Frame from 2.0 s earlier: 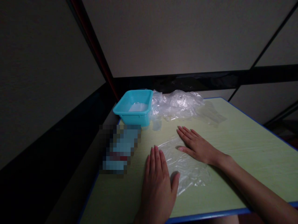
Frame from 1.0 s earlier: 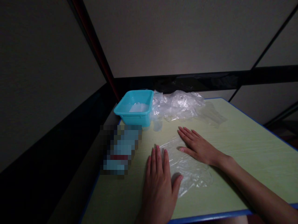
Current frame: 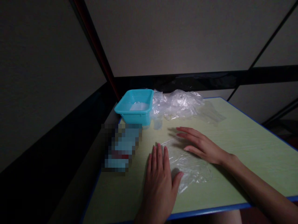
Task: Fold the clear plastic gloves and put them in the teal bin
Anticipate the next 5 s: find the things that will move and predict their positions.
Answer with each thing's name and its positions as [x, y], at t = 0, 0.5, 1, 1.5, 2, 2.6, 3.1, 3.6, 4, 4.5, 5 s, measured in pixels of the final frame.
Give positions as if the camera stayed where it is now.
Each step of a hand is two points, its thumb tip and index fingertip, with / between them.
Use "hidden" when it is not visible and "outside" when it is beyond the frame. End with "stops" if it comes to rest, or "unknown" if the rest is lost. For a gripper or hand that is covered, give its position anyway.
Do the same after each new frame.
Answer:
clear plastic glove: [186, 163] [182, 162] [183, 161] [181, 148] [181, 147] [182, 147] [181, 147] [182, 147] [182, 147] [182, 147] [183, 149]
left hand: [177, 170]/[167, 149] [166, 167]/[164, 149] [173, 170]/[170, 152] [180, 173]/[179, 158] [180, 173]/[179, 158] [179, 174]/[178, 160] [180, 173]/[179, 158] [180, 173]/[179, 159] [179, 173]/[179, 159] [179, 173]/[179, 159] [171, 170]/[174, 159]
right hand: [184, 150]/[176, 137] [197, 205]/[187, 206] [211, 190]/[197, 185] [205, 162]/[196, 147] [210, 178]/[198, 174] [206, 174]/[196, 170] [207, 172]/[196, 169] [207, 173]/[197, 167] [203, 168]/[195, 166] [202, 167]/[196, 166] [204, 167]/[195, 163]

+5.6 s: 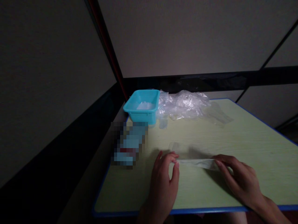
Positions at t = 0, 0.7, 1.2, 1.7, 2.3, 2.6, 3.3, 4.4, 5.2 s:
clear plastic glove: [193, 159] [189, 165] [193, 148] [188, 157] [191, 163] [190, 163] [191, 158] [189, 158] [186, 160]
left hand: [174, 163]/[179, 165] [168, 153]/[164, 152] [171, 156]/[160, 144] [170, 159]/[166, 147] [170, 159]/[168, 148] [171, 159]/[168, 149] [189, 167]/[187, 148] [193, 174]/[180, 142] [178, 175]/[182, 162]
right hand: [219, 164]/[213, 162] [200, 145]/[201, 149] [203, 132]/[205, 135] [209, 151]/[214, 156] [212, 178]/[192, 140] [213, 179]/[193, 139] [209, 179]/[192, 136] unknown

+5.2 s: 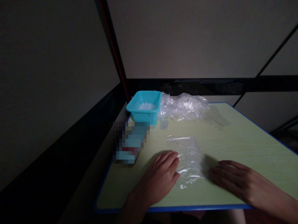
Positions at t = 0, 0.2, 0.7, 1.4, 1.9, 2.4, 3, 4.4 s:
clear plastic glove: [186, 160] [187, 160] [186, 160] [184, 159] [185, 159] [183, 158] [181, 145] [183, 144]
left hand: [178, 174]/[182, 161] [179, 175]/[182, 162] [179, 175]/[183, 163] [172, 166]/[177, 162] [172, 166]/[177, 162] [164, 158]/[172, 148] [161, 151]/[164, 135] [167, 148]/[168, 134]
right hand: [225, 184]/[210, 182] [224, 184]/[209, 181] [221, 183]/[209, 183] [224, 185]/[211, 178] [219, 182]/[204, 175] [206, 161]/[196, 157] [198, 144]/[192, 137] [206, 144]/[197, 135]

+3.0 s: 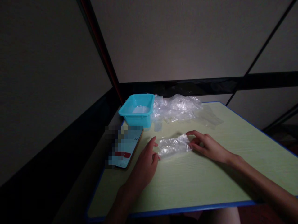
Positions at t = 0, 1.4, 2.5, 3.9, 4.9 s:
left hand: [155, 154]/[157, 138] [161, 150]/[161, 137] [193, 164]/[193, 147] [198, 168]/[195, 150] [198, 168]/[195, 149]
right hand: [191, 145]/[185, 138] [198, 145]/[190, 136] [195, 149]/[187, 139] stops

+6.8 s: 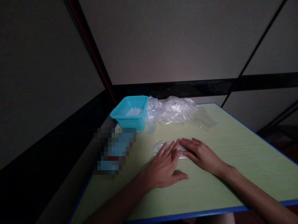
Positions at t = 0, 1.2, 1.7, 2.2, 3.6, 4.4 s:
clear plastic glove: [169, 148] [170, 150] [171, 150] [170, 149] [166, 156] [166, 154]
left hand: [189, 179]/[183, 153] [168, 159]/[160, 141] [163, 163]/[159, 139] [153, 151]/[153, 134] [168, 165]/[160, 142] [169, 187]/[178, 166]
right hand: [184, 154]/[177, 142] [184, 154]/[177, 144] [186, 149]/[179, 139] [188, 145]/[183, 138] [185, 165]/[182, 167] [191, 173]/[184, 173]

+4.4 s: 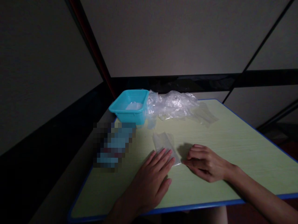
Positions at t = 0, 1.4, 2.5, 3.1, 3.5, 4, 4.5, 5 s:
clear plastic glove: [166, 149] [166, 151] [167, 149] [165, 149] [168, 149] [173, 155] [173, 150] [172, 149]
left hand: [168, 180]/[177, 160] [159, 171]/[167, 153] [161, 171]/[167, 165] [162, 171]/[168, 168] [164, 174]/[168, 165] [165, 171]/[171, 169] [166, 158]/[164, 141] [167, 155]/[160, 132]
right hand: [191, 167]/[183, 167] [188, 169]/[180, 166] [186, 165]/[179, 160] [183, 164]/[184, 167] [182, 163]/[177, 162] [186, 162]/[182, 165] [178, 142]/[180, 145] [176, 144]/[179, 138]

